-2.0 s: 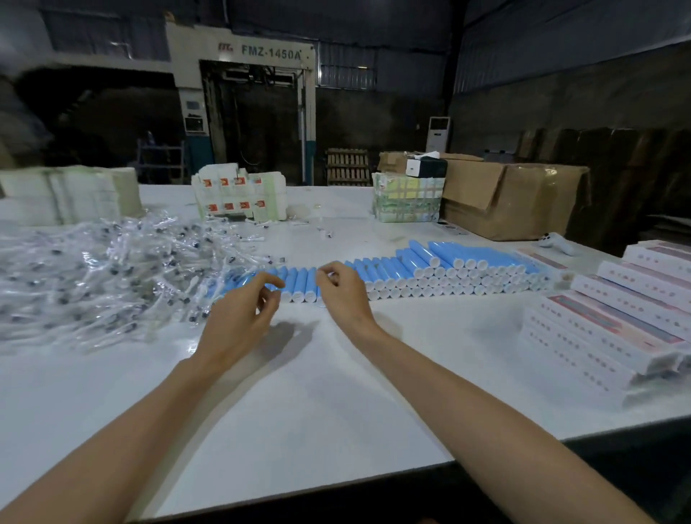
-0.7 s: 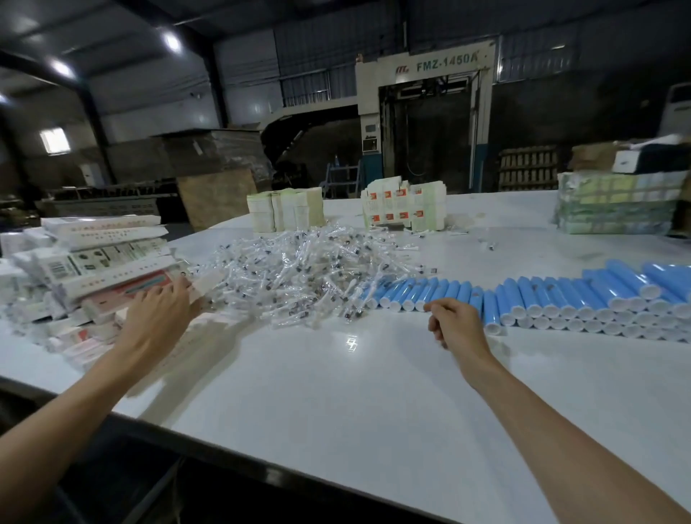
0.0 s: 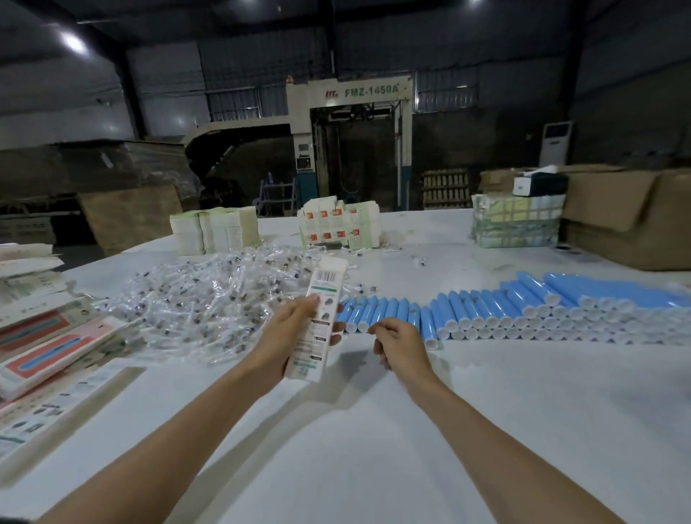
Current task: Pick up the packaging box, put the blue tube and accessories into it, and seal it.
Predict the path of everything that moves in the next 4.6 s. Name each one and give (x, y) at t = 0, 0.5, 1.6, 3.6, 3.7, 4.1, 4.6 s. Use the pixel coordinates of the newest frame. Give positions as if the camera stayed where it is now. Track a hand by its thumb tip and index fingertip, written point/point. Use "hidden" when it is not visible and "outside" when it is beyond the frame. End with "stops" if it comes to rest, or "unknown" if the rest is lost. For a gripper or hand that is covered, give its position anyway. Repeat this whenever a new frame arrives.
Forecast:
white and pink packaging box: (317, 319) (334, 327) (358, 326) hidden (350, 347) (364, 342) (362, 345)
blue tube: (429, 325) (422, 318) (434, 271) hidden hidden hidden hidden
wrapped toothbrush head: hidden hidden hidden (265, 260) (278, 253) (399, 252) hidden
left hand: (316, 299)/(326, 305) (328, 307)/(343, 312) (351, 311)/(359, 311) unknown
right hand: (381, 331)/(369, 334) (425, 339)/(421, 325) (430, 269)/(438, 267) (280, 291)/(265, 267) (282, 266)/(273, 230) (401, 242)/(410, 232) (362, 281)/(366, 284)

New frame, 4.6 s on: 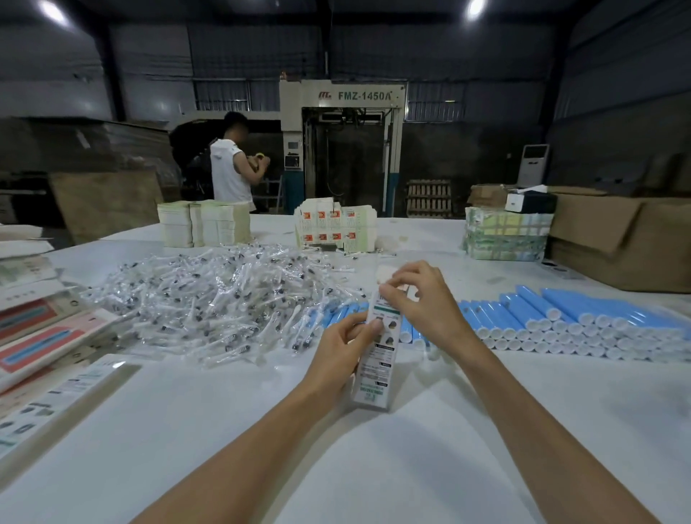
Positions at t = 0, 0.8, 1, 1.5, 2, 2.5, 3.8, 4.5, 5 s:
white and pink packaging box: (379, 351) (383, 360) (386, 372) (391, 377) (391, 378) (389, 377) (388, 367) (533, 347) outside
left hand: (381, 318)/(385, 315) (384, 327)/(371, 291) (385, 336)/(375, 307) (398, 337)/(386, 308) (398, 337)/(395, 302) (398, 339)/(386, 299) (384, 331)/(374, 306) (391, 363)/(401, 338) (387, 364)/(405, 359)
right hand: (382, 286)/(384, 290) (393, 322)/(391, 304) (394, 329)/(389, 317) (414, 305)/(406, 300) (416, 296)/(411, 309) (409, 308)/(405, 312) (395, 315)/(387, 302) (521, 346)/(527, 339) outside

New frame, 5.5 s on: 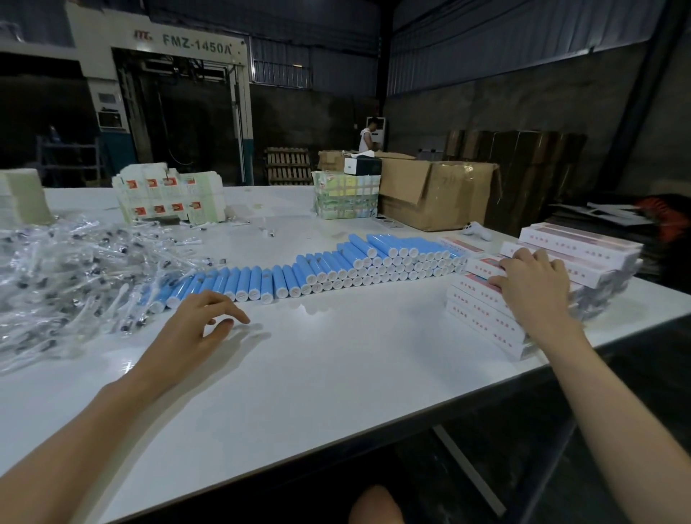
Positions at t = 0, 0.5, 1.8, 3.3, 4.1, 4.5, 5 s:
white and pink packaging box: (489, 269) (507, 280) hidden hidden hidden hidden hidden
white and pink packaging box: hidden hidden outside (167, 298) (179, 306) (168, 301) (166, 310)
blue tube: hidden hidden (279, 281) (271, 280) (219, 210) hidden hidden
left hand: (227, 324)/(247, 323) (219, 302)/(219, 310) outside (188, 279)/(187, 280) (206, 282)/(200, 277) (196, 281)/(196, 280) unknown
right hand: (490, 278)/(507, 264) (262, 272)/(259, 282) (211, 298)/(207, 311) (290, 298)/(286, 301) (209, 213)/(227, 180) (182, 237)/(195, 229) (38, 358)/(22, 358)

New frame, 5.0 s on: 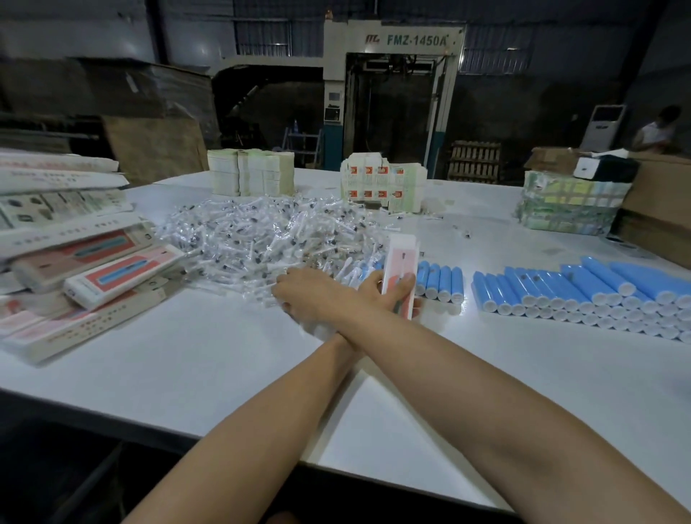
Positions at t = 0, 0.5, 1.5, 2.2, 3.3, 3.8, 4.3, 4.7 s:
white and pink packaging box: (408, 298) (406, 307) (426, 298) (439, 310) (439, 342) (440, 336) (436, 335) (435, 335)
wrapped toothbrush head: (276, 290) (415, 214) hidden hidden hidden hidden hidden hidden
right hand: (296, 302)/(287, 298) (410, 214)/(422, 186) (468, 236)/(471, 224) (456, 267)/(449, 250) (471, 277)/(451, 273) (461, 262)/(451, 265) (464, 278)/(457, 276) (465, 275)/(453, 278)

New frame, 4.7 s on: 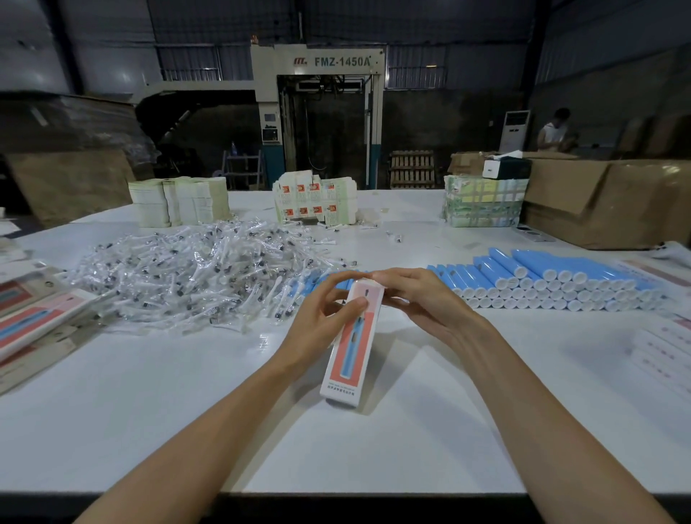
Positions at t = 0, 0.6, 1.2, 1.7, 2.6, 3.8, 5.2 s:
white and pink packaging box: (353, 340) (354, 354) (352, 345) (358, 352) (371, 307) outside hidden
white and pink packaging box: (38, 321) (38, 321) (38, 321) (38, 321) hidden hidden (62, 314)
left hand: (364, 297)/(360, 270) (360, 296)/(353, 288) (351, 282)/(350, 280) (350, 287)/(346, 294) (350, 290)/(344, 296) (352, 324)/(371, 324) (71, 315)/(29, 302)
right hand: (373, 280)/(365, 285) (359, 292)/(355, 289) (357, 282)/(355, 280) (354, 288)/(350, 288) (372, 326)/(376, 287) outside (356, 302)/(351, 310)

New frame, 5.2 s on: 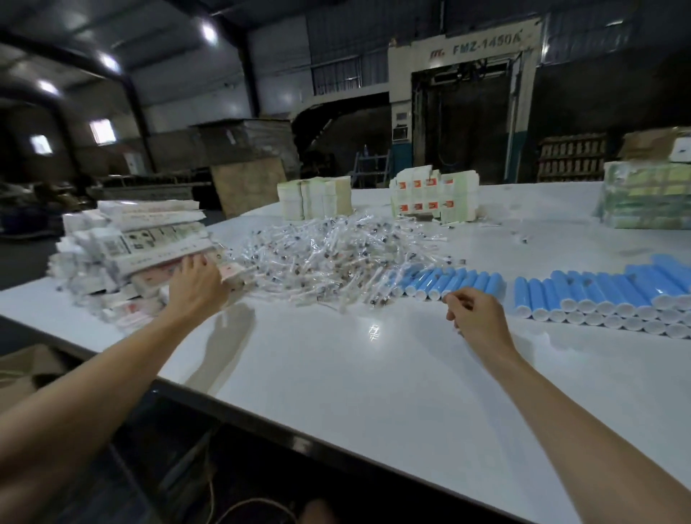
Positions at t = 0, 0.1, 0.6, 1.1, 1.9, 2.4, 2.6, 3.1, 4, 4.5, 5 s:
white and pink packaging box: (221, 277) (213, 277) (219, 254) (342, 238) (389, 284) (407, 285) (410, 291) (409, 295) (410, 298) (411, 300) (421, 299)
blue tube: (521, 295) (521, 295) (521, 295) (521, 295) (505, 294) (512, 216) (494, 177) (464, 224) hidden hidden hidden
wrapped toothbrush head: hidden hidden hidden hidden hidden hidden hidden hidden (318, 292) (427, 208) (456, 228)
left hand: (226, 278)/(205, 266) (214, 286)/(195, 274) (214, 281)/(200, 253) (362, 253)/(354, 245) (413, 276)/(404, 275) (426, 283)/(422, 273) (428, 287)/(426, 274) (432, 284)/(428, 271) unknown
right hand: (450, 298)/(443, 306) (448, 298)/(442, 305) (448, 299)/(441, 305) (461, 302)/(453, 301) (509, 310)/(510, 310) (494, 226)/(526, 181) (469, 191)/(537, 122) (446, 222)/(462, 188) (335, 298)/(327, 303) (420, 226)/(437, 172) (460, 222)/(467, 207)

